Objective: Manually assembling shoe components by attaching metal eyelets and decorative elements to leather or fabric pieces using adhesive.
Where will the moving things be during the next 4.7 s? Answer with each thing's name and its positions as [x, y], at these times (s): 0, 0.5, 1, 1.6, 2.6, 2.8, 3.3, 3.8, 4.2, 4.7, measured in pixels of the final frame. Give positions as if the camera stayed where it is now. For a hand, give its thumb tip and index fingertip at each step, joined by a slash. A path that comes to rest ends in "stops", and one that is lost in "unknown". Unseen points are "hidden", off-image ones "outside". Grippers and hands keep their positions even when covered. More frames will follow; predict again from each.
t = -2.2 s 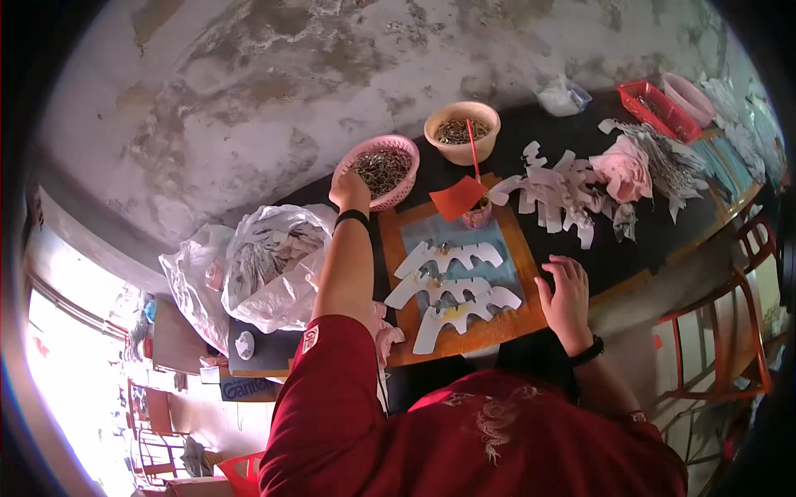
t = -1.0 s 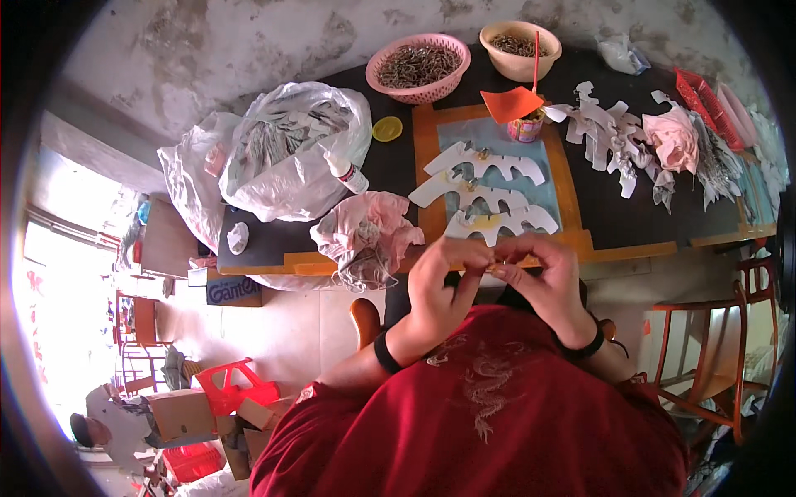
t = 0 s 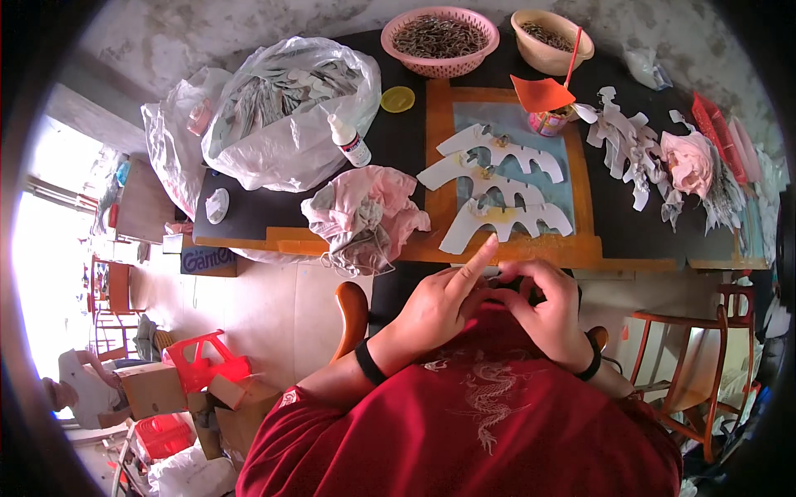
white notched leather shoe piece: [505, 147] [505, 147] [505, 147] [505, 147] [509, 176] [502, 209] [424, 267] [441, 289] [461, 313] [478, 319]
oval metal ring: [493, 280] [504, 215] stops
oval metal ring: [501, 140] [501, 140] [501, 140] [501, 140] [498, 159] [509, 197] [442, 258] [462, 281] [482, 304] [504, 320]
left hand: [481, 296]/[491, 236] [505, 280]/[514, 251] [510, 276]/[518, 249] [448, 180]/[449, 162] [464, 168]/[488, 182] [468, 207]/[486, 210] [404, 280]/[415, 272] [429, 303]/[433, 286] [461, 325]/[459, 302] [474, 342]/[472, 306]
right hand: [506, 291]/[507, 278] [519, 205]/[522, 203] [514, 199]/[517, 199] [566, 172]/[574, 167] [588, 185]/[589, 184] [592, 239]/[594, 234] [535, 259]/[539, 249] [511, 286]/[495, 270] [504, 309]/[509, 300] [518, 317]/[522, 303]

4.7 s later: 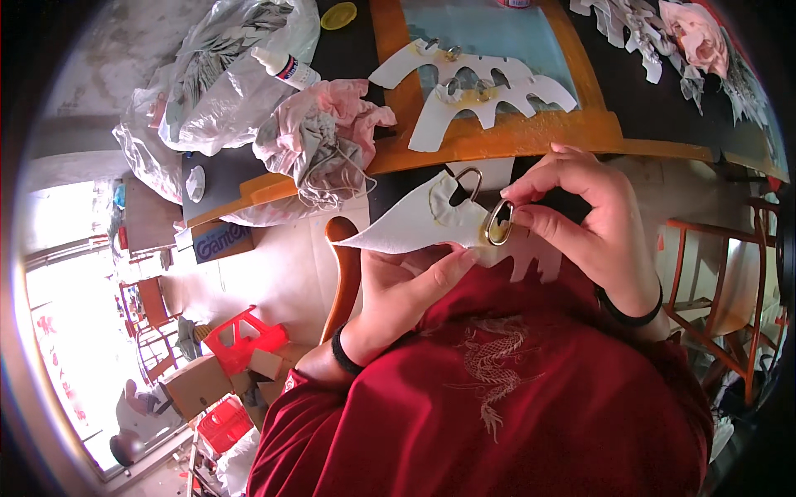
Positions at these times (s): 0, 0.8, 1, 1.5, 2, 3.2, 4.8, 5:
white notched leather shoe piece: [466, 226] [463, 219] [463, 223] [462, 222] [472, 239] [489, 274] [487, 290] [472, 289]
oval metal ring: [499, 222] [496, 228] [495, 229] [496, 229] [498, 255] [517, 291] [509, 309] [517, 282]
left hand: [467, 259]/[455, 209] [470, 252]/[474, 242] [471, 253]/[475, 244] [470, 250]/[481, 233] [475, 274]/[476, 268] [487, 309]/[495, 299] [474, 338]/[487, 321] [471, 318]/[503, 283]
right hand: [519, 215]/[521, 195] [512, 215]/[522, 208] [509, 217]/[519, 212] [510, 214]/[519, 206] [504, 263]/[515, 246] [522, 310]/[532, 299] [516, 307]/[535, 306] [533, 271]/[540, 283]

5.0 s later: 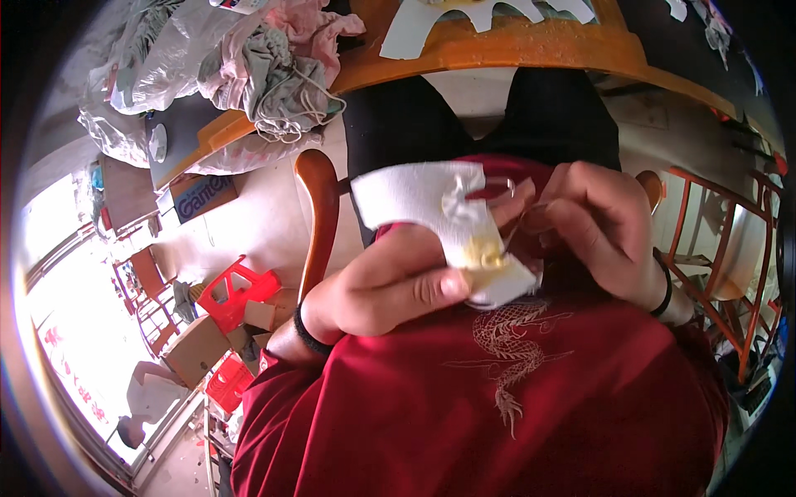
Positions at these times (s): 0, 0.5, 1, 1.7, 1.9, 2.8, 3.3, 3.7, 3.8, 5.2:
white notched leather shoe piece: [468, 231] [475, 199] [484, 211] [476, 198] [477, 198] [487, 177] [485, 169] [480, 164] [483, 162] [478, 157]
oval metal ring: [527, 224] [523, 216] [519, 232] [517, 206] [519, 206] [519, 182] [520, 175] [515, 178] [516, 177] [509, 162]
left hand: [467, 274]/[509, 223] [484, 243]/[486, 238] [488, 255]/[471, 253] [480, 237]/[479, 219] [477, 237]/[477, 217] [482, 210]/[473, 198] [485, 197]/[489, 179] [477, 195]/[486, 177] [480, 195]/[485, 177] [482, 189]/[490, 168]
right hand: [549, 210]/[556, 225] [528, 221]/[556, 213] [526, 223]/[557, 217] [529, 229]/[524, 221] [526, 224]/[525, 219] [523, 199]/[533, 189] [524, 196]/[529, 189] [532, 191]/[519, 148] [520, 194]/[512, 165] [519, 175]/[530, 158]

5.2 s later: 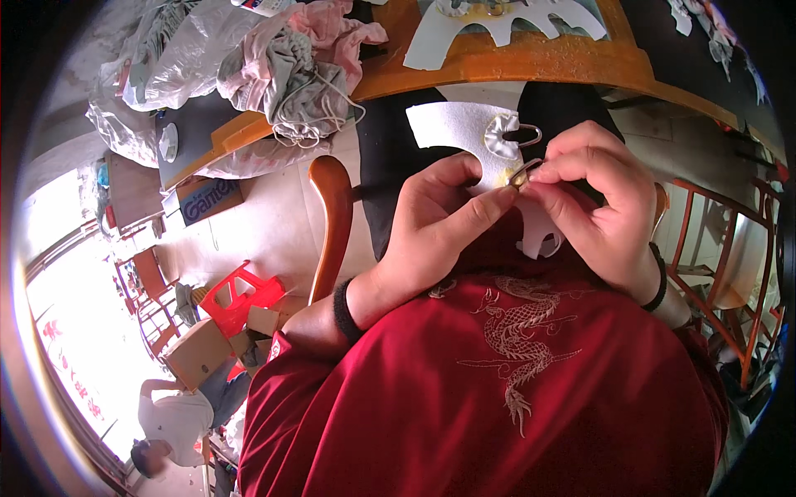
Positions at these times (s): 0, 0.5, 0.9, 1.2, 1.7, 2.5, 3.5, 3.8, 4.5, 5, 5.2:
white notched leather shoe piece: [498, 168] [482, 153] [479, 150] [475, 148] [481, 160] [474, 161] [478, 184] [515, 184] [503, 120] [539, 115] [533, 118]
oval metal ring: [526, 173] [509, 157] [502, 152] [503, 151] [518, 166] [512, 166] [546, 189] [543, 201] [477, 120] [515, 167] [508, 164]
left hand: [501, 198]/[508, 178] [485, 175]/[483, 172] [479, 172]/[475, 167] [477, 174]/[471, 163] [491, 195]/[495, 171] [490, 185]/[491, 150] [459, 226]/[419, 94] [502, 292]/[469, 170] [460, 137]/[475, 122] [487, 176]/[498, 155] [498, 177]/[503, 161]
right hand: [535, 186]/[547, 169] [544, 173]/[550, 156] [580, 155]/[565, 122] [566, 163]/[581, 154] [531, 173]/[533, 165] [522, 176]/[542, 157] [549, 190]/[597, 178] [560, 194]/[608, 208] [553, 188]/[544, 114] [537, 164]/[552, 154] [534, 166]/[547, 153]

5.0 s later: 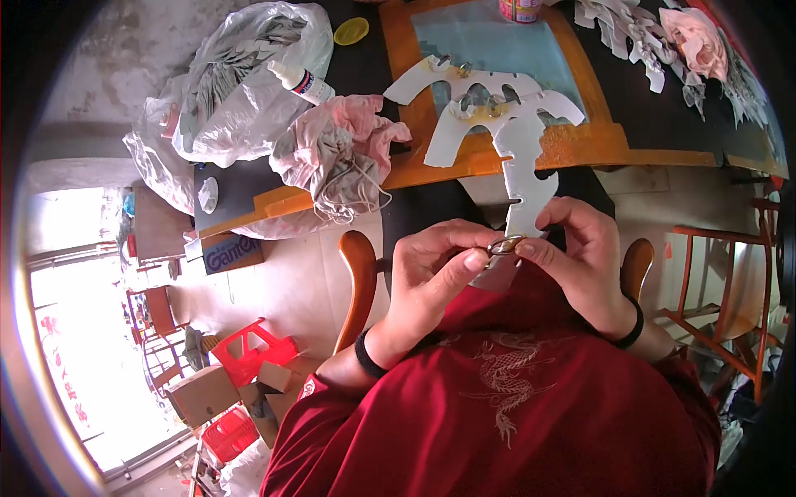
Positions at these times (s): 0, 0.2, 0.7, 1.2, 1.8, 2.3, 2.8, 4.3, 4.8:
white notched leather shoe piece: [522, 205] [520, 207] [511, 209] [504, 216] [505, 205] [503, 203] [491, 190] [502, 210] [483, 234]
oval metal ring: [505, 246] [501, 243] [499, 244] [499, 243] [505, 233] [498, 220] [504, 219] [492, 224] [505, 229]
left hand: [484, 254]/[493, 237] [493, 253]/[498, 241] [490, 254]/[493, 244] [489, 245]/[499, 240] [479, 239]/[497, 232] [472, 229]/[490, 219] [483, 244]/[490, 221] [476, 221]/[486, 211] [416, 224]/[448, 169]
right hand: [521, 242]/[534, 233] [520, 244]/[531, 232] [515, 243]/[522, 229] [515, 237]/[532, 216] [520, 231]/[533, 221] [519, 232]/[545, 216] [514, 230]/[537, 201] [582, 203]/[592, 163] [531, 235]/[546, 214]

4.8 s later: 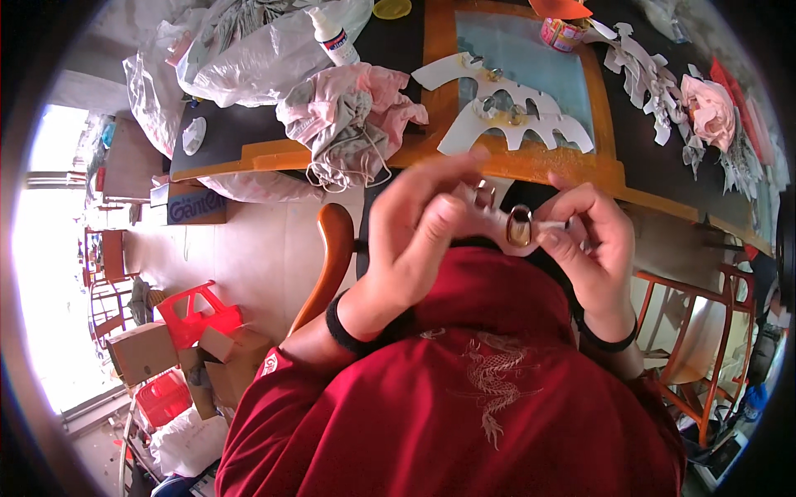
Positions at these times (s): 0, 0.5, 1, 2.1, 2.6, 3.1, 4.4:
white notched leather shoe piece: [498, 226] [510, 192] [484, 203] [478, 306] [474, 295] [474, 301] [479, 222]
oval metal ring: [520, 226] [538, 199] [525, 234] [521, 309] [522, 307] [529, 287] [520, 237]
left hand: [448, 198]/[474, 158] [509, 238]/[523, 235] [495, 263]/[486, 238] [494, 313]/[506, 281] [503, 302]/[511, 273] [505, 304]/[502, 262] [489, 254]/[495, 232]
right hand: [538, 237]/[554, 222] [540, 233]/[584, 189] [541, 256]/[575, 204] [545, 306]/[568, 276] [528, 297]/[546, 277] [519, 293]/[542, 264] [541, 253]/[550, 239]

